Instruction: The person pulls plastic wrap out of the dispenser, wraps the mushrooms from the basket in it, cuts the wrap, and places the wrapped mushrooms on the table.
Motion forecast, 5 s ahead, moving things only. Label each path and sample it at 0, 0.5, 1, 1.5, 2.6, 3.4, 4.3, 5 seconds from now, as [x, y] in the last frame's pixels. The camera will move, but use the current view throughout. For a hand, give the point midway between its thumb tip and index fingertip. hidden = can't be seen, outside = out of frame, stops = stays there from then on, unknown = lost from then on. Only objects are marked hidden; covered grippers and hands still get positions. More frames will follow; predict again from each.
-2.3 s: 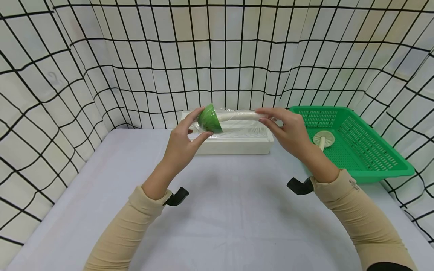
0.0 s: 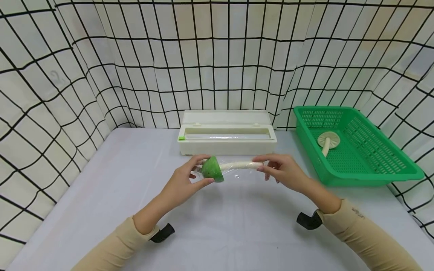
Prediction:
green-capped toy mushroom: [224, 167] [220, 173] [222, 169] [222, 167] [220, 157] stops
sheet of clear plastic wrap: [234, 166] [231, 162] [230, 160] stops
left hand: [205, 168] [203, 169] [204, 165] [203, 163] [202, 157] [198, 151] [198, 153] [199, 155]
right hand: [247, 166] [242, 174] [241, 175] [241, 167] [237, 160] [241, 158] [240, 163] [241, 164]

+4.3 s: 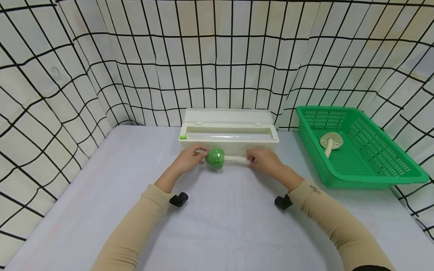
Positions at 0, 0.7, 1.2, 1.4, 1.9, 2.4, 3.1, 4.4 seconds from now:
left hand: [199, 152] [200, 154] [193, 147] [186, 143] [177, 134] stops
right hand: [241, 163] [242, 164] [244, 166] [242, 162] [222, 140] [191, 138] [177, 137] [184, 137]

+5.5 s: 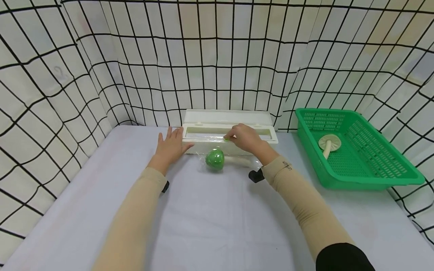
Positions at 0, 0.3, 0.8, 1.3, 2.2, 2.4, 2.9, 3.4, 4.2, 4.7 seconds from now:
small green slide cutter: [227, 139] [236, 139] [253, 139] [260, 139] [269, 140] [273, 140] stops
right hand: [219, 139] [228, 139] [244, 141] [252, 140] [263, 141] [266, 141] [263, 139] [255, 143] [258, 158] [256, 166]

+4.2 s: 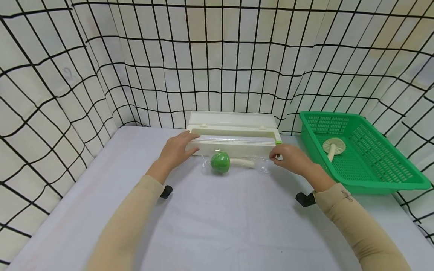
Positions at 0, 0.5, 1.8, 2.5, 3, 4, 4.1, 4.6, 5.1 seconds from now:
left hand: [191, 142] [194, 150] [198, 162] [205, 159] stops
right hand: [262, 160] [260, 168] [248, 176] [241, 166] stops

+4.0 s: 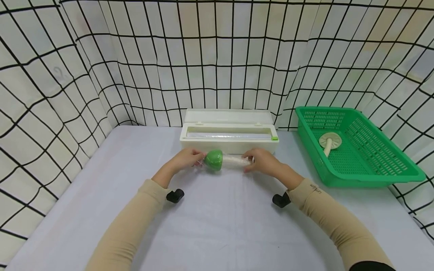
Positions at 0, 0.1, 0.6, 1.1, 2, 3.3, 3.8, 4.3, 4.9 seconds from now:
right hand: [234, 165] [235, 166] [238, 165] [237, 164] [235, 173] stops

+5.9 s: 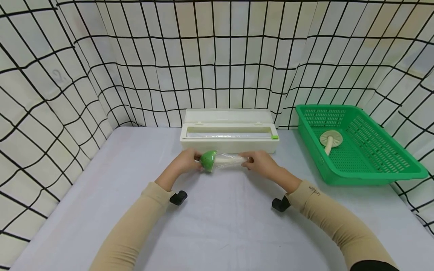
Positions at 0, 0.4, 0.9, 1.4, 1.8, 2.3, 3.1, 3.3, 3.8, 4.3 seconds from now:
green-capped toy mushroom: [218, 160] [218, 163] stops
sheet of clear plastic wrap: [225, 160] [225, 163] [226, 167] [226, 169] [226, 169] [223, 170] stops
left hand: [196, 163] [196, 163] [199, 164] [197, 165] [197, 164] [196, 156] [197, 156] [198, 155] [198, 154] [197, 158]
right hand: [232, 160] [231, 163] [231, 167] [232, 171] [230, 172] [227, 178] [227, 179] [228, 178] [227, 177] [224, 179]

